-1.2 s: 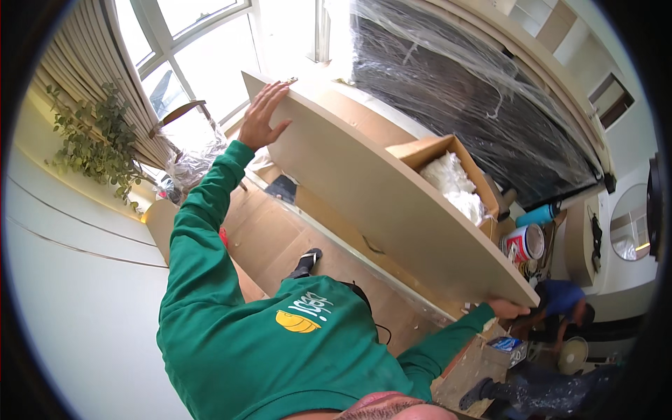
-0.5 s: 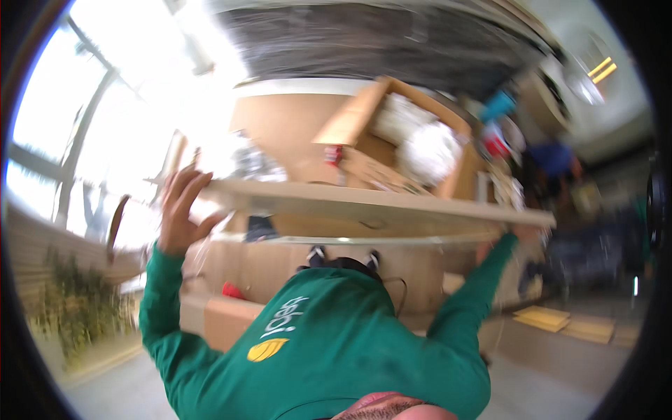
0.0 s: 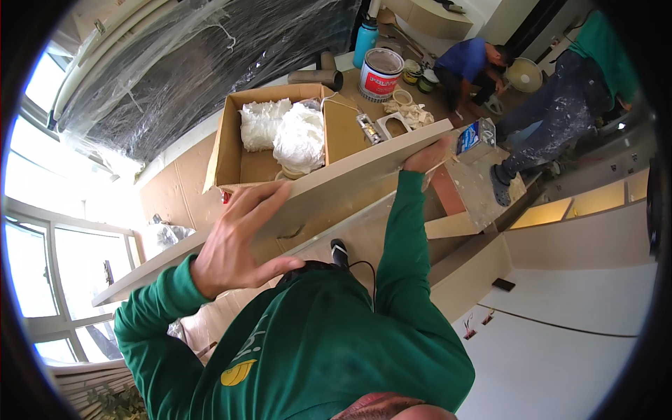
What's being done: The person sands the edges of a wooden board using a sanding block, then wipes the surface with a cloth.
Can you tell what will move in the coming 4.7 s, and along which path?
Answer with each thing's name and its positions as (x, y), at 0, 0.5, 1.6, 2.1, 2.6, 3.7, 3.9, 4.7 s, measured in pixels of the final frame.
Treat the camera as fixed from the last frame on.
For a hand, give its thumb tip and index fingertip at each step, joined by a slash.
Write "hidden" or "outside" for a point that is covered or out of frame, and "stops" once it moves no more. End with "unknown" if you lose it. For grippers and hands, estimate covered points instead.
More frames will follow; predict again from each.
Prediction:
beige wooden board with metal hinges: (299, 208) (340, 192) (313, 198) (357, 185) (323, 184) (337, 178) (336, 185) (284, 216)
small gray sandpaper piece: (427, 180) (402, 170) hidden (442, 161) hidden hidden hidden hidden
left hand: (301, 269)/(286, 187) (425, 162)/(417, 116) (265, 199)/(272, 169) (229, 243)/(252, 203) (281, 223)/(329, 163) (289, 245)/(329, 177) (291, 243)/(324, 180) (192, 258)/(202, 210)
right hand: (449, 138)/(429, 127) (398, 128)/(389, 126) (379, 174)/(385, 169) (443, 169)/(442, 159) (492, 170)/(468, 130) (519, 155)/(505, 133) (467, 160)/(439, 132) (436, 151)/(405, 126)

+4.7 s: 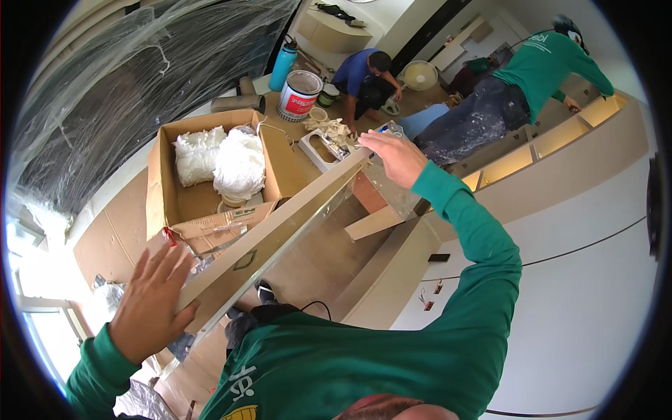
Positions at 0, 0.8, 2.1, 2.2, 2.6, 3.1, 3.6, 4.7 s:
beige wooden board with metal hinges: (273, 239) (184, 295) (146, 344) (143, 345) (124, 354) (108, 361) (109, 357) (203, 268)
left hand: (188, 312)/(184, 255) (127, 372)/(114, 334) (122, 383)/(105, 367) (122, 383)/(105, 367) (125, 387)/(107, 372) (127, 386)/(101, 376) (118, 375)/(96, 369) (94, 367)/(96, 348)
right hand: (381, 158)/(355, 142) (334, 194)/(303, 181) (233, 262)/(209, 243) (210, 289)/(183, 268) (150, 371)/(118, 340) (115, 401)/(90, 377) (118, 388)/(94, 362) (381, 205)/(375, 192)

